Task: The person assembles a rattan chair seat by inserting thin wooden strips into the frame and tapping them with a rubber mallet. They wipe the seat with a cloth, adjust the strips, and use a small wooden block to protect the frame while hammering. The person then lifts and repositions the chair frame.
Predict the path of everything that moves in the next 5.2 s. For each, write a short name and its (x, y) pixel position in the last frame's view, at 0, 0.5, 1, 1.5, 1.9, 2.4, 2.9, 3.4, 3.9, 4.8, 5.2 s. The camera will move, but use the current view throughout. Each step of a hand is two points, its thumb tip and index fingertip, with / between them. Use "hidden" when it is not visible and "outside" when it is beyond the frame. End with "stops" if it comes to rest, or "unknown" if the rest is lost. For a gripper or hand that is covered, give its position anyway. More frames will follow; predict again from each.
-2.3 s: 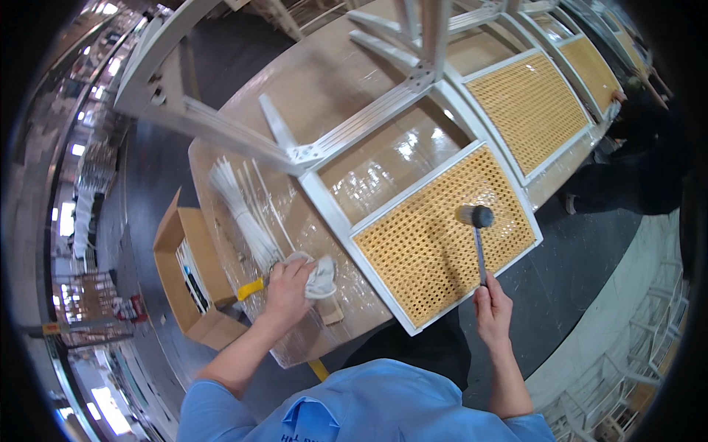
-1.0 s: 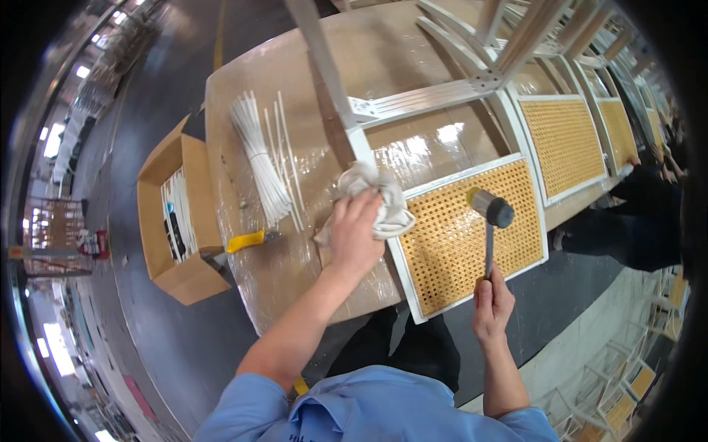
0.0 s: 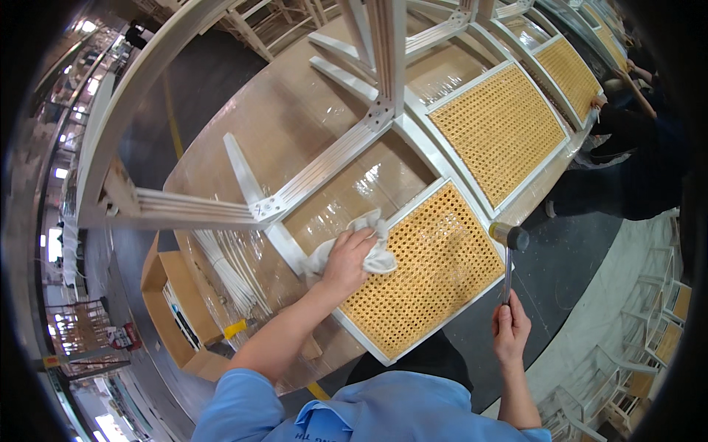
rubber mallet with black and yellow head: (509, 261) (555, 275) (543, 304) (527, 273) (474, 201) (464, 201) (558, 254) (541, 316) (498, 335) (505, 380) (444, 377)
white cloth rag: (360, 248) (348, 257) (358, 249) (435, 188) (411, 207) (412, 209) (448, 185) (362, 250) (293, 255) (338, 254) (261, 319)
left hand: (365, 259)/(376, 236) (348, 265)/(360, 245) (354, 260)/(365, 240) (431, 200)/(440, 181) (409, 222)/(419, 204) (411, 224)/(421, 203) (434, 192)/(451, 172) (346, 256)/(360, 242) (297, 262)/(298, 234) (345, 238)/(352, 223) (248, 285)/(250, 270)
right hand: (503, 304)/(507, 284) (537, 318)/(542, 298) (524, 339)/(529, 323) (514, 311)/(520, 293) (478, 246)/(480, 229) (476, 241)/(479, 222) (536, 293)/(544, 276) (520, 351)/(527, 334) (489, 371)/(494, 352) (492, 407)/(499, 391) (439, 408)/(447, 391)

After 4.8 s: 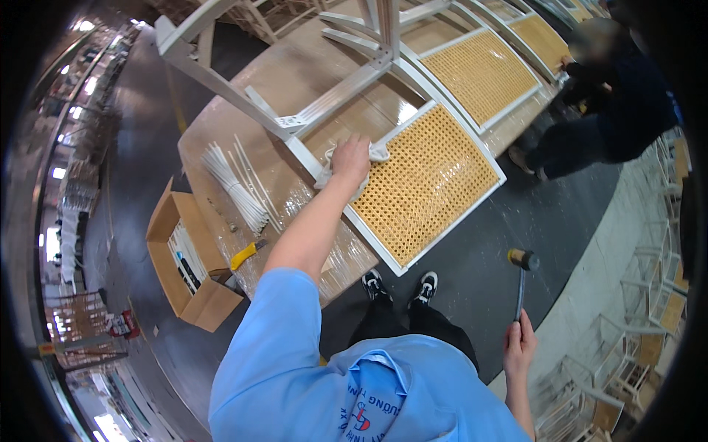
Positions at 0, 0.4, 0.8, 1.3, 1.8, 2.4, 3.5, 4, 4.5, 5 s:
rubber mallet with black and yellow head: (521, 285) (461, 280) (330, 228) (326, 210) stops
white cloth rag: (352, 164) (282, 209) (289, 302) (294, 290) (285, 261) (285, 269) stops
thin white strip: hidden hidden hidden hidden hidden (266, 193) (425, 261) (477, 232) (485, 241) (457, 226)
left hand: (357, 156)/(363, 143) (271, 179)/(273, 172) (267, 279)/(277, 275) (281, 273)/(290, 269) (313, 290)/(293, 264) (268, 187)/(264, 186) (355, 291)/(357, 284) (421, 279)/(420, 277) (437, 283)/(436, 279) (405, 280)/(391, 276)
right hand: (514, 322)/(516, 307) (458, 323)/(464, 304) (352, 258)/(354, 239) (294, 298)/(292, 275) (317, 256)/(313, 224) (349, 270)/(348, 255) (426, 273)/(413, 260) (491, 233)/(483, 228) (469, 263)/(456, 262) (445, 242)/(434, 243)

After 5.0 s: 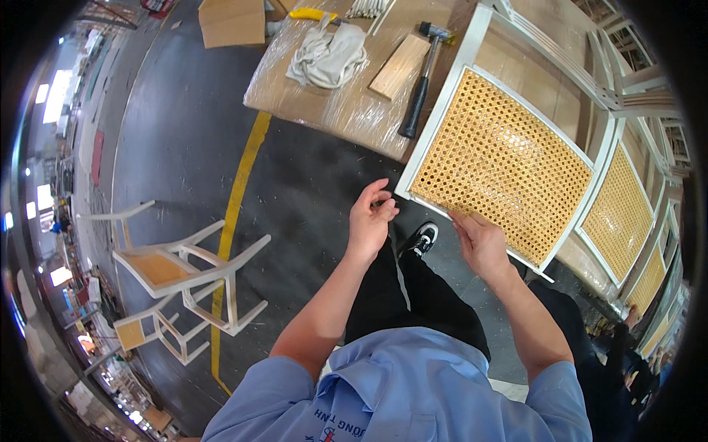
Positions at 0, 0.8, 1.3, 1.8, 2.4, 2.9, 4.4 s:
left hand: (392, 201)/(386, 182) (411, 201)/(407, 173) (414, 199)/(410, 171) (415, 199)/(411, 172) (419, 193)/(414, 172) (419, 192)/(415, 172) (409, 193)/(400, 182)
right hand: (458, 227)/(451, 215) (454, 221)/(447, 206) (455, 224)/(442, 205) (456, 223)/(443, 205) (457, 224)/(442, 203) (454, 223)/(439, 203) (496, 245)/(498, 245)

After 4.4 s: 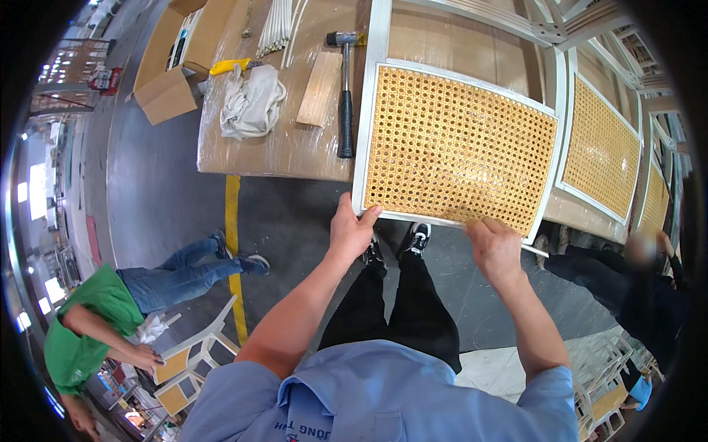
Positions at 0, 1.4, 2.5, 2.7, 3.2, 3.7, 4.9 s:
left hand: (375, 206)/(363, 197) (379, 208)/(348, 187) (432, 224)/(438, 221) (433, 224)/(438, 221) (444, 229)/(454, 221) (463, 230)/(478, 226) (457, 232)/(476, 231)
right hand: (473, 231)/(475, 231) (453, 239)/(456, 230) (477, 243)/(483, 237) (507, 250)/(503, 246) (505, 240)/(498, 242) (507, 237)/(501, 239) (506, 235)/(506, 240)

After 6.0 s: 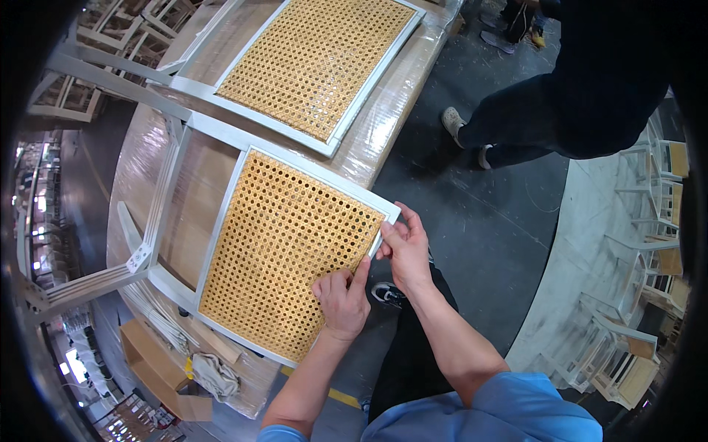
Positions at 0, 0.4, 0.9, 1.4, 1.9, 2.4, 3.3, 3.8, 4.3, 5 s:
thin white strip: (350, 287) (348, 293) (347, 294) (344, 299) (345, 298) (344, 294) (337, 299) (338, 291) (335, 294) (338, 283)
left hand: (355, 284)/(366, 258) (354, 281)/(364, 256) (359, 278)/(367, 253) (361, 274)/(365, 251) (382, 283)/(352, 262) (374, 285)/(353, 258) (324, 312)/(336, 306) (322, 298)/(327, 290) (317, 309)/(319, 304) (318, 299)/(328, 293)
right hand: (383, 220)/(392, 205) (377, 223)/(392, 204) (368, 230)/(371, 225) (363, 232)/(368, 231) (362, 232)/(367, 231) (358, 238)/(360, 235) (328, 279)/(340, 270) (325, 284)/(331, 273) (325, 294)/(329, 287) (331, 276)/(340, 276)

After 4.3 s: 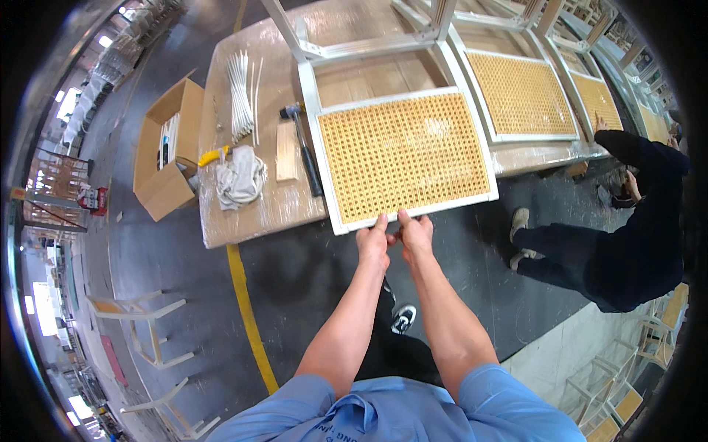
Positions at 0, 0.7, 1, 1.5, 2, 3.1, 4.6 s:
rubber mallet with black and yellow head: (302, 141) (302, 141) (302, 141) (302, 141) (305, 132) (494, 227) (490, 220)
white cloth rag: (240, 177) (240, 177) (240, 177) (252, 178) (256, 176) (245, 175) (245, 175)
white chair frame with rattan panel: (382, 88) (394, 81) stops
left hand: (383, 211)/(382, 212) (393, 205)/(395, 212) (351, 242)/(348, 238) (258, 200)/(257, 177) (257, 195)/(260, 177) (428, 234)/(443, 218) (449, 230)/(455, 210)
right hand: (400, 208)/(403, 209) (419, 201)/(417, 210) (368, 210)/(376, 198) (268, 194)/(267, 186) (307, 168)/(319, 152) (471, 253)/(477, 247) (461, 248)/(472, 242)

